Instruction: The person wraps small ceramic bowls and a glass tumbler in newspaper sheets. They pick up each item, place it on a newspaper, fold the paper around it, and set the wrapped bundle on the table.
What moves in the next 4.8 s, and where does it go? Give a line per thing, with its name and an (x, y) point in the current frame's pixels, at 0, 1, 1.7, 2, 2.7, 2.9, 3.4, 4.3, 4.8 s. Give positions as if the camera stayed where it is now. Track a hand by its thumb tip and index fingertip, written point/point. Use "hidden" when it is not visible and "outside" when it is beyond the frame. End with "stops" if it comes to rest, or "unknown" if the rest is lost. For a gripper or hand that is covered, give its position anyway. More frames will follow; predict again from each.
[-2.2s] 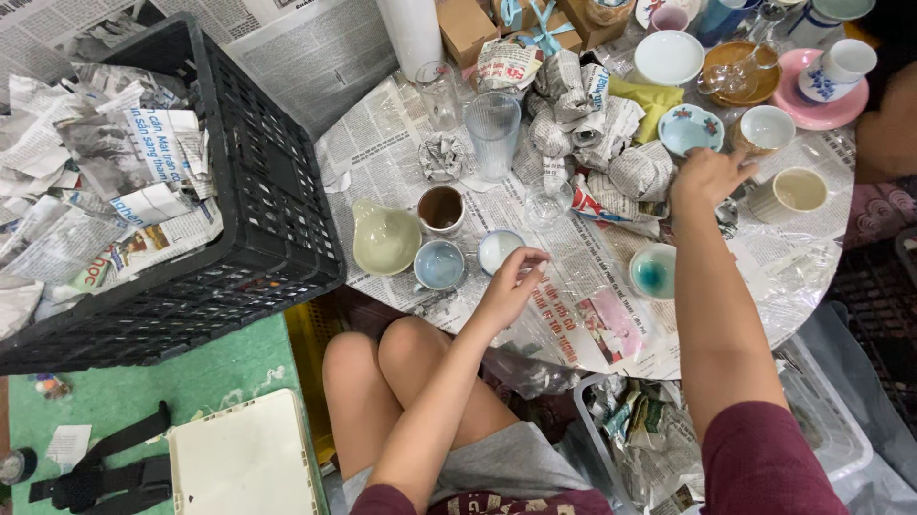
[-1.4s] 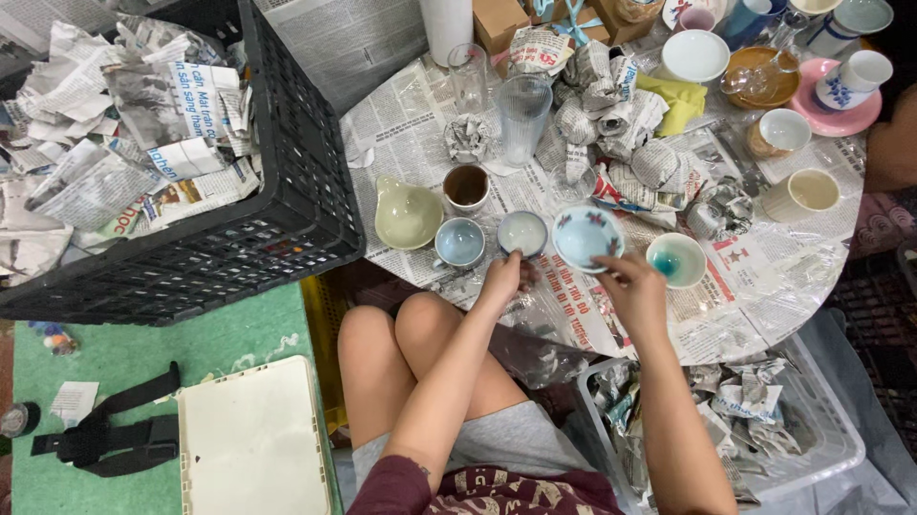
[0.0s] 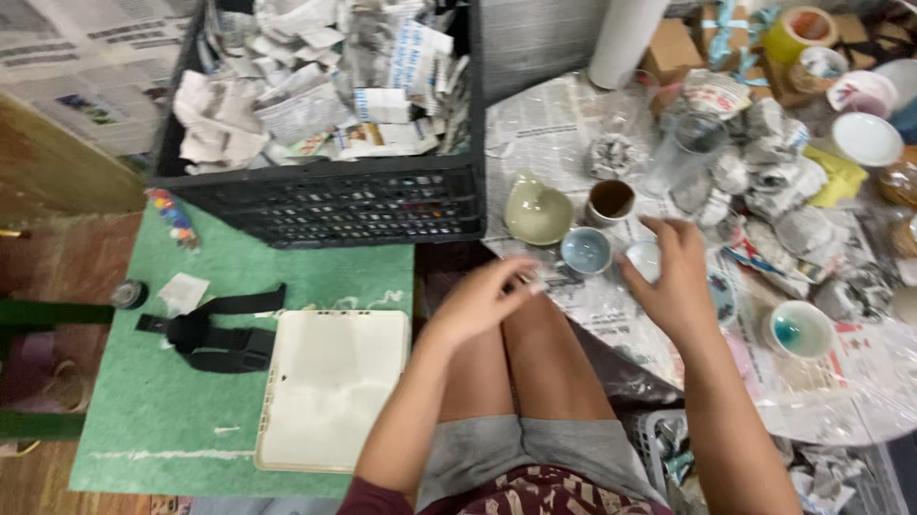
newspaper sheet with blue print: hidden (382, 95) (457, 189) (497, 254) (554, 314) (560, 310) (505, 291) (513, 353) (514, 342)
left hand: (531, 291)/(533, 265) (367, 132)/(312, 94) (431, 213)/(434, 190) (481, 258)/(475, 251) (536, 333)/(513, 315) (520, 332)/(507, 322) (444, 323)/(441, 309) (552, 353)/(529, 307) (562, 373)/(532, 314)
right hand: (620, 260)/(643, 216) (406, 118)/(415, 106) (470, 199)/(492, 179) (511, 269)/(530, 235) (573, 314)/(568, 303) (590, 317)/(583, 303) (597, 331)/(598, 314) (583, 363)/(601, 326) (592, 328)/(599, 336)

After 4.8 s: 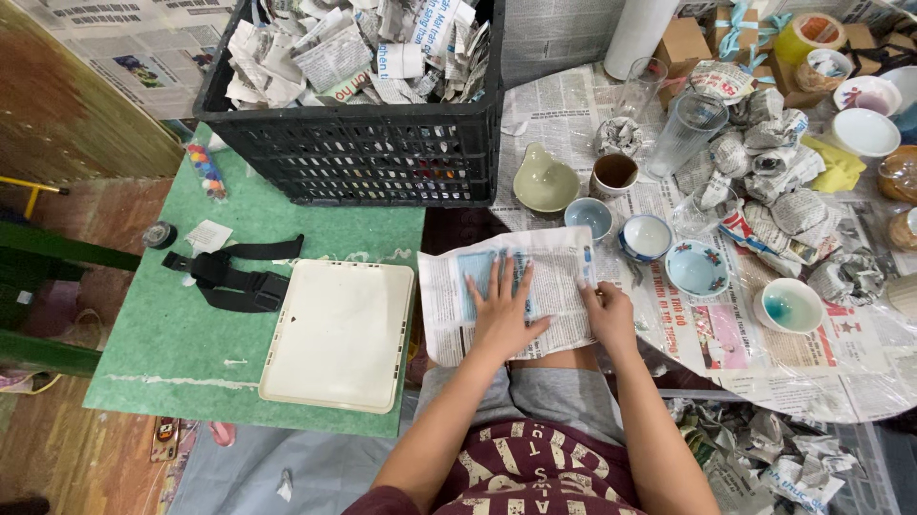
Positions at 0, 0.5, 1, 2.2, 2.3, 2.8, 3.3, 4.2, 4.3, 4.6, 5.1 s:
small white bowl with blue trim: (645, 237) (645, 237) (645, 237) (545, 282) (542, 281) (530, 292) (534, 290) (537, 295) stops
newspaper sheet with blue print: (509, 293) (521, 291) (521, 292) (512, 294) (511, 301) (512, 301) (542, 301) (545, 312) (544, 312) (546, 310) (548, 318)
left hand: (552, 321)/(527, 264) (562, 325)/(545, 262) (562, 326)/(547, 260) (557, 324)/(537, 262) (534, 326)/(520, 282) (444, 291)/(440, 293) (517, 292)/(515, 294) (527, 314)/(521, 312) (527, 314)/(521, 312) (529, 316)/(523, 312) (536, 302)/(531, 296)
right hand: (584, 286)/(590, 296) (619, 289)/(609, 297) (646, 249)/(616, 259) (569, 289)/(558, 301) (559, 290)/(551, 305) (552, 291)/(557, 312) (550, 290)/(557, 308) (533, 264)/(544, 222) (528, 255)/(531, 224) (527, 258)/(531, 249) (540, 285)/(534, 273)

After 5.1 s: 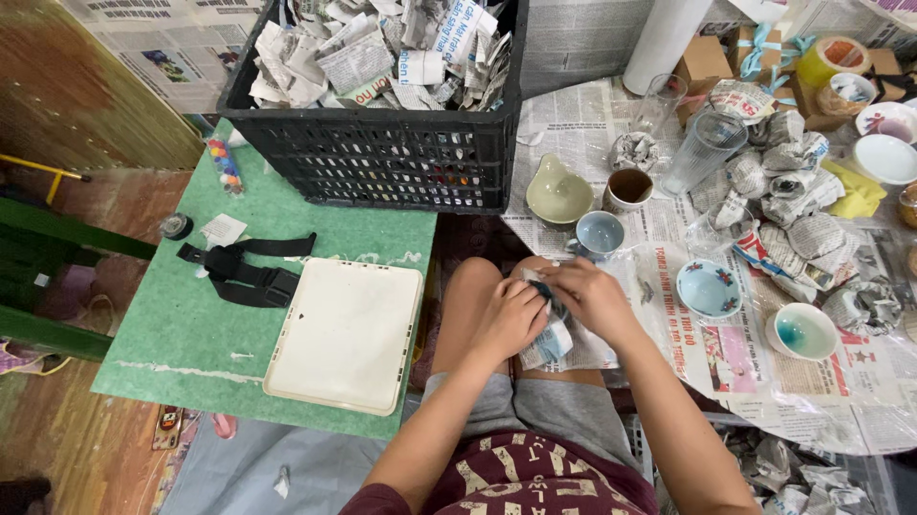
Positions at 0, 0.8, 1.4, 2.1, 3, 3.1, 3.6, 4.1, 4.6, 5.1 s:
left hand: (547, 310)/(543, 303) (545, 281)/(550, 268) (552, 283)/(547, 258) (534, 290)/(540, 258) (540, 282)/(546, 266) (541, 291)/(546, 269) (544, 289)/(554, 271) (550, 286)/(547, 267) (548, 285)/(562, 273) (550, 284)/(562, 272)
right hand: (552, 293)/(547, 281) (592, 294)/(591, 276) (584, 335)/(593, 283) (563, 277)/(558, 269) (573, 302)/(559, 292) (574, 299)/(564, 284) (575, 300)/(572, 264) (562, 287)/(556, 274) (597, 316)/(596, 314) (597, 321)/(600, 309)

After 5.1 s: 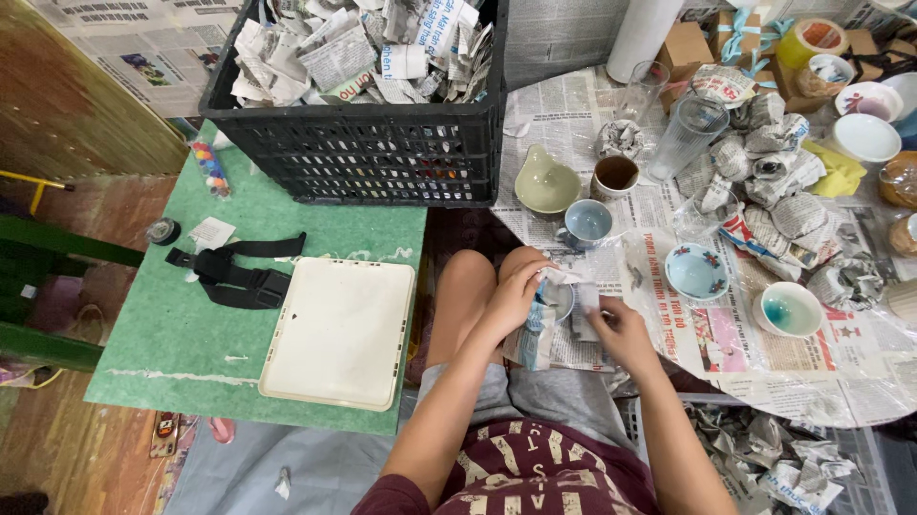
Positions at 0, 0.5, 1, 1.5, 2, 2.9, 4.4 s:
newspaper sheet with blue print: (560, 319) (549, 318) (542, 325) (538, 328) (541, 331) (548, 318) (529, 296)
left hand: (541, 277)/(552, 265) (539, 276)/(550, 264) (537, 279)/(556, 267) (553, 266)/(554, 261) (543, 280)/(546, 272) (540, 283)/(538, 272) (488, 286)/(483, 276)
right hand: (589, 312)/(591, 300) (567, 303)/(566, 288) (556, 321)/(550, 300) (552, 326)/(548, 310) (543, 314)/(535, 298) (578, 291)/(574, 280) (555, 271)/(557, 282)

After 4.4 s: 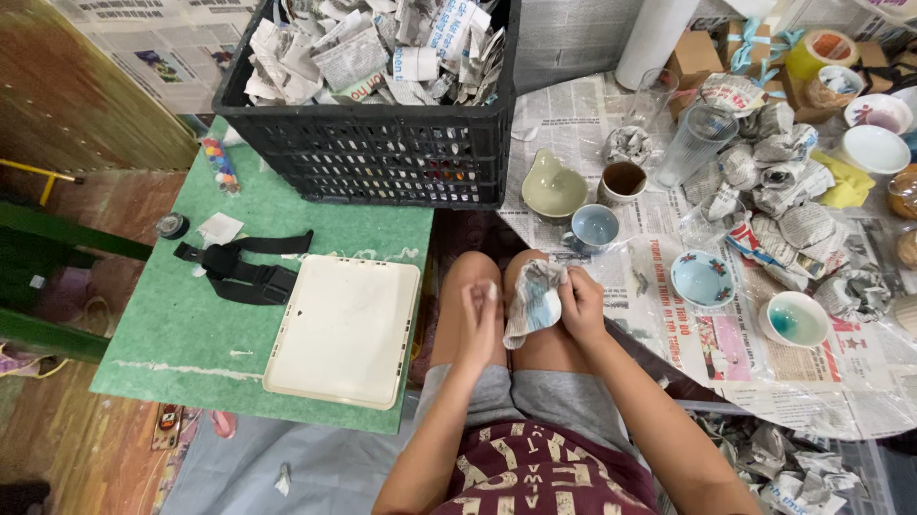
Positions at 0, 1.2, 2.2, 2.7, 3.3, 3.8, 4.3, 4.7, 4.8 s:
newspaper sheet with blue print: (534, 300) (547, 294) (538, 295) (538, 289) (541, 304) (546, 321) (534, 316) stops
left hand: (494, 290)/(489, 280) (545, 299)/(540, 290) (543, 308)/(537, 303) (538, 290)/(538, 296) (533, 282)/(527, 297) (551, 299)/(542, 290) (540, 293)/(557, 281) (536, 295)/(547, 289) (532, 289)/(545, 279)
right hand: (561, 276)/(563, 287) (561, 292)/(552, 287) (545, 313)/(547, 307) (539, 301)/(547, 304) (559, 273)/(544, 282) (570, 293)/(553, 304) (530, 349)/(553, 344) (538, 351)/(551, 333) (541, 346)/(548, 326)

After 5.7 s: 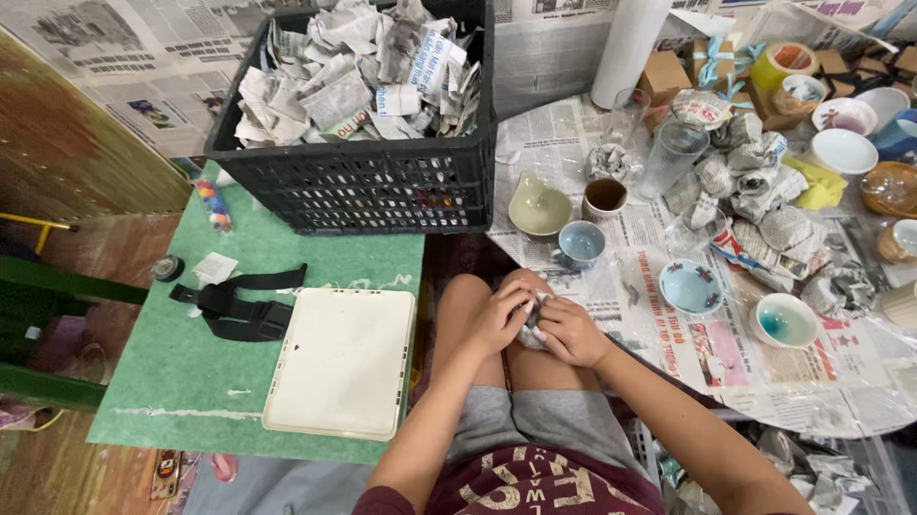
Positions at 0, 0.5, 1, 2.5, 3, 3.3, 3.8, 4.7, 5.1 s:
newspaper sheet with blue print: (532, 320) (538, 312) (532, 311) (518, 347) (532, 334) (543, 330) (537, 335) (552, 311) (557, 290)
left hand: (529, 306)/(531, 301) (546, 315)/(532, 323) (561, 320)/(537, 313) (500, 331)/(499, 322) (518, 323)/(504, 330) (535, 327)/(518, 332) (540, 309)/(557, 305) (538, 297)/(542, 273) (554, 283)/(550, 263)
right hand: (538, 335)/(545, 332) (528, 363)/(529, 342) (530, 361)/(528, 339) (533, 335)/(548, 350) (545, 317)/(553, 298) (559, 316)/(571, 329) (552, 341)/(572, 346) (548, 314)/(546, 280) (549, 309)/(559, 250)

